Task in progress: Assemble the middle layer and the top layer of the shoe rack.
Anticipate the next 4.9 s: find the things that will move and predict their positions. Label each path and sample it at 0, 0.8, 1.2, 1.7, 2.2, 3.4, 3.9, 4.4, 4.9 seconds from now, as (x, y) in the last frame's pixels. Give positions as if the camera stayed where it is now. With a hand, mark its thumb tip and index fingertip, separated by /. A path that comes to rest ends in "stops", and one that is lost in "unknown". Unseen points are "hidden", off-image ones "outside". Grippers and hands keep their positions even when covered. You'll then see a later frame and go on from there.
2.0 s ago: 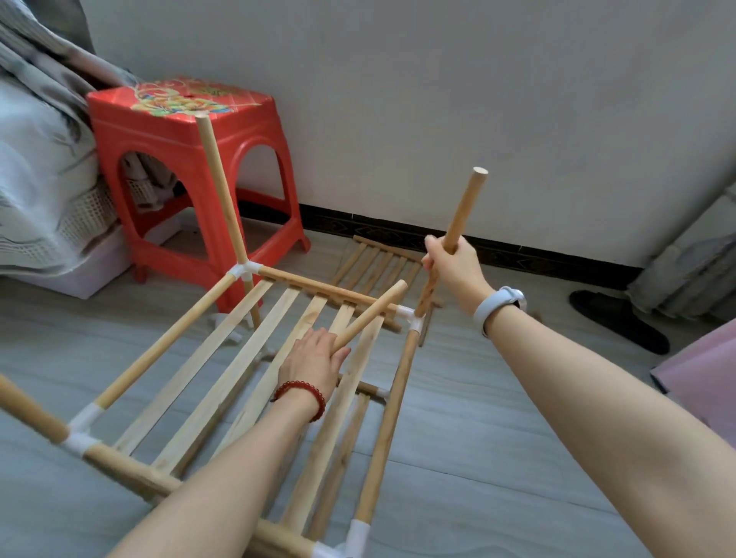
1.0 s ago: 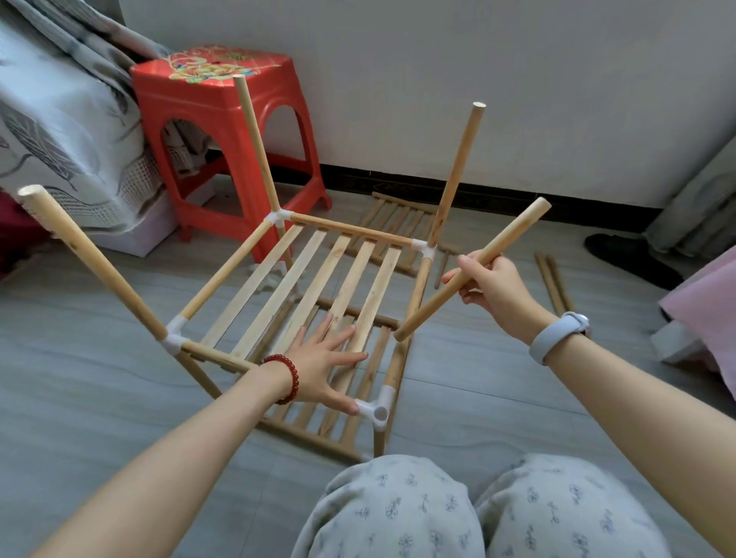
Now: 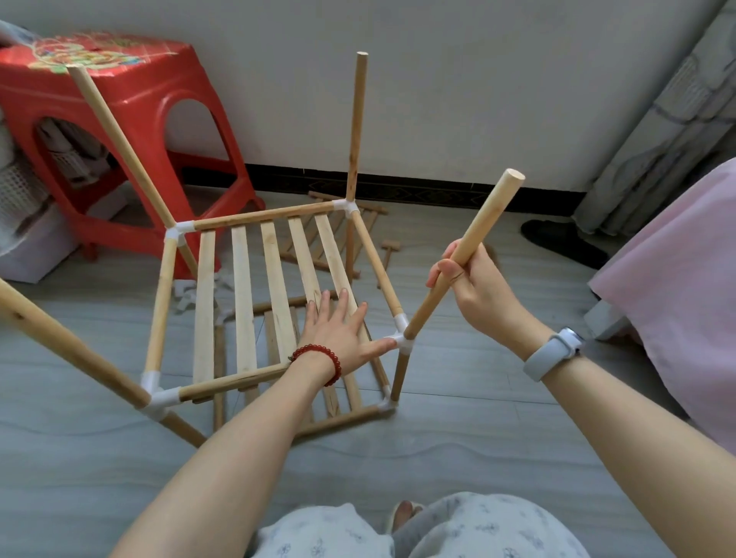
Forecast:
wooden shoe rack frame: (276, 305) (278, 303) (286, 297) (352, 273) (367, 262) stops
wooden rod: (462, 255) (432, 265) (432, 259) (509, 245) (513, 234) hidden hidden hidden hidden
white plastic corner connector: hidden hidden hidden hidden hidden (210, 276) (211, 294) (212, 311) (187, 358)
white plastic corner connector: hidden hidden hidden hidden hidden (189, 278) (202, 287) (210, 292) (223, 299)
white plastic corner connector: hidden hidden hidden (188, 300) (188, 300) (188, 300) (202, 301) (197, 329) (175, 359)
left hand: (395, 339)/(365, 297) (386, 342)/(366, 306) (289, 368)/(268, 334) (355, 326)/(339, 299) (361, 304)/(350, 276) (162, 332)/(155, 313) (196, 306)/(194, 276) (199, 329)/(188, 315) (163, 365)/(164, 348)
right hand: (440, 259)/(440, 261) (404, 281)/(409, 303) (394, 326)/(391, 333) (457, 308)/(453, 313) (456, 311)/(456, 322) (205, 304)/(207, 291) (212, 294)/(204, 274) (224, 312)/(219, 303) (198, 360)/(193, 358)

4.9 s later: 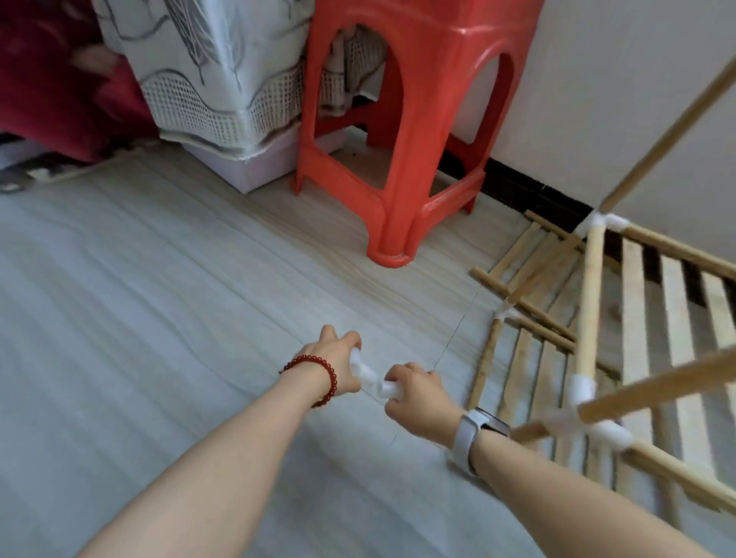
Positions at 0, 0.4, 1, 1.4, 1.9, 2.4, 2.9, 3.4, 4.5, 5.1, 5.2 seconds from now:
wooden shoe rack frame: (633, 357) (633, 357) (633, 357) (633, 357) (633, 357) (633, 357) (652, 355) (670, 366) (711, 379) stops
white plastic corner connector: (391, 390) outside outside outside outside hidden hidden hidden hidden hidden hidden
white plastic corner connector: (519, 369) outside outside outside outside hidden hidden hidden hidden hidden hidden
white plastic corner connector: (366, 373) (598, 483) outside (721, 425) outside outside stops
white plastic corner connector: hidden hidden hidden (680, 366) outside outside stops
left hand: (351, 374)/(356, 349) (630, 546)/(614, 446) outside outside outside unknown
right hand: (393, 392)/(383, 381) outside outside outside outside unknown

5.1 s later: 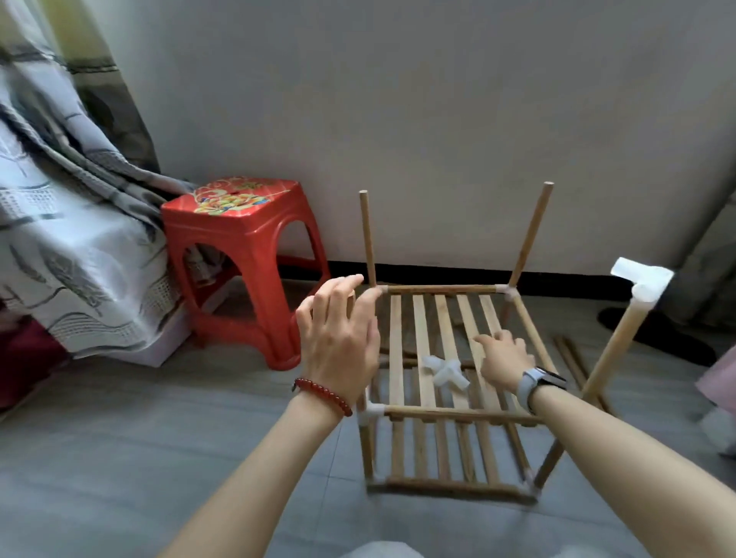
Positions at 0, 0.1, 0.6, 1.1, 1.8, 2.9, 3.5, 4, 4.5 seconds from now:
white plastic corner connector: hidden hidden (418, 306) (347, 284) (350, 225) (350, 286) (350, 268) (355, 275) outside
white plastic corner connector: (452, 375) (452, 375) (452, 375) (452, 375) (452, 375) (452, 375) (437, 372) (424, 369) (441, 358)
white plastic corner connector: (434, 365) (434, 365) (434, 365) (434, 365) (434, 365) (434, 365) (425, 363) (439, 360) (454, 358)
left hand: (369, 318)/(374, 292) (362, 319)/(349, 282) (352, 302)/(352, 291) (352, 306)/(361, 307) (355, 309)/(357, 300) (332, 296)/(332, 266) (361, 269)/(359, 263) (373, 267)/(366, 267) (384, 288)/(367, 251)
right hand: (492, 358)/(475, 338) (494, 367)/(479, 357) (426, 293)/(418, 296) (348, 260)/(337, 268) (346, 224)/(333, 210) (359, 259)/(345, 246) (437, 386)/(436, 351) (437, 372)/(427, 361) (440, 361)/(439, 350)

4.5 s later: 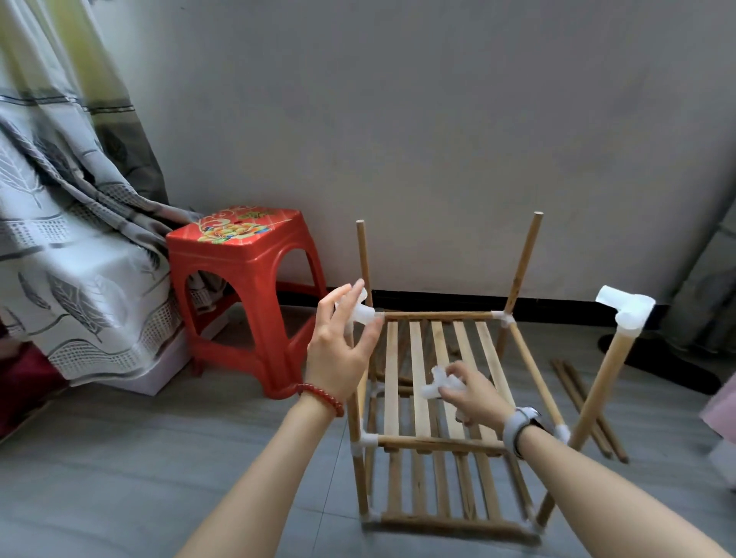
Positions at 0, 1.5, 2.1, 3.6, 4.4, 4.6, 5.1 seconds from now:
wooden shoe rack frame: (443, 380) (560, 402) (528, 395) (539, 420) (540, 406) (543, 406) (546, 411)
white plastic corner connector: (439, 383) outside (571, 307) (445, 306) (481, 302) (485, 316) (478, 313)
white plastic corner connector: (453, 383) outside (595, 349) (493, 335) (533, 332) (530, 337) (544, 350)
left hand: (378, 312)/(363, 276) (587, 344)/(587, 320) (430, 286)/(433, 282) (431, 295)/(441, 283) (471, 267)/(467, 290) (480, 280)/(494, 315) (472, 286)/(475, 273)
right hand: (438, 386)/(438, 375) outside (547, 321)/(551, 299) (442, 317)/(449, 305) (518, 315)/(536, 308) (517, 321)/(524, 309) (531, 329)/(546, 319)

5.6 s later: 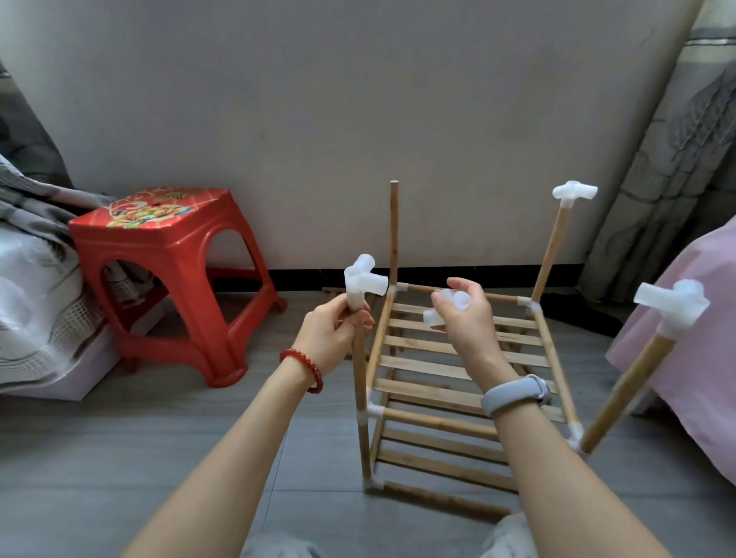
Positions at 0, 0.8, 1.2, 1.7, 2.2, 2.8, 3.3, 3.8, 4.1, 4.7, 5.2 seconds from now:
wooden shoe rack frame: (460, 362) (517, 389) (498, 377) (503, 359) (437, 367) (416, 371) (417, 367) (408, 373) (402, 372) (399, 369) (390, 367)
white plastic corner connector: (446, 307) (625, 217) (465, 223) (452, 263) (402, 287) (363, 280) (347, 271) (342, 268) (338, 271) (309, 276) (314, 284)
left hand: (362, 311)/(370, 314) (625, 386)/(607, 369) (401, 265)/(396, 257) (399, 257)/(404, 256) (339, 309)/(338, 311) (352, 332)/(349, 333) (353, 332)/(349, 338) (355, 331)/(352, 335) (349, 330)/(347, 333) (337, 337)/(333, 338) (333, 340)/(332, 343)
right hand: (436, 290)/(448, 273) (613, 214)/(617, 191) (459, 224)/(458, 212) (447, 266)/(454, 246) (400, 288)/(395, 276) (359, 288)/(353, 255) (354, 267)/(326, 248) (322, 261)/(333, 239) (335, 281)/(334, 244) (326, 271)/(297, 249) (330, 278)/(301, 259)

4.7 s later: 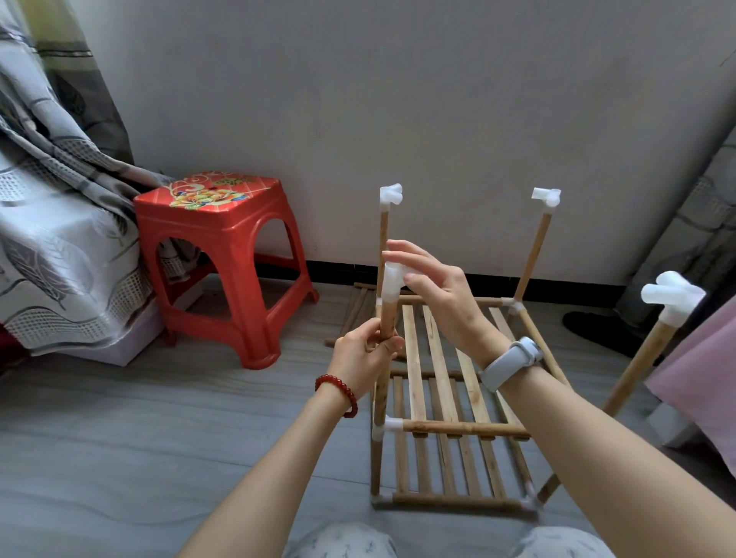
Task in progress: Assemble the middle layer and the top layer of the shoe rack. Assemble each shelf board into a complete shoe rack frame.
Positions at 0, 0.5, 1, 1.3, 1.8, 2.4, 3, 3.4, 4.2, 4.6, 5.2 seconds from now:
wooden shoe rack frame: (454, 374) (446, 370) (461, 365) (467, 368) (457, 360) (457, 361) (457, 358) (473, 351) (506, 375) stops
slatted wooden shelf panel: (362, 311) (362, 311) (362, 311) (362, 311) (362, 311) (362, 311) (362, 311) (362, 311) (362, 311) (362, 311) (320, 317)
left hand: (401, 336)/(399, 337) (397, 339)/(395, 341) (390, 338)/(390, 344) (405, 314)/(396, 339) (394, 292)/(389, 321) (389, 303)/(386, 330) (393, 350)/(392, 358) (430, 391)/(424, 377) (267, 376)/(265, 367) (305, 403)/(291, 378) (317, 406)/(296, 379)
right hand: (404, 273)/(382, 249) (407, 280)/(383, 259) (423, 329)/(415, 303) (429, 415)/(432, 381) (430, 382)/(429, 364) (431, 383)/(429, 366) (435, 408)/(430, 412) (475, 405)/(467, 410) (317, 372)/(316, 377) (349, 364)/(348, 358) (352, 342)/(347, 337)

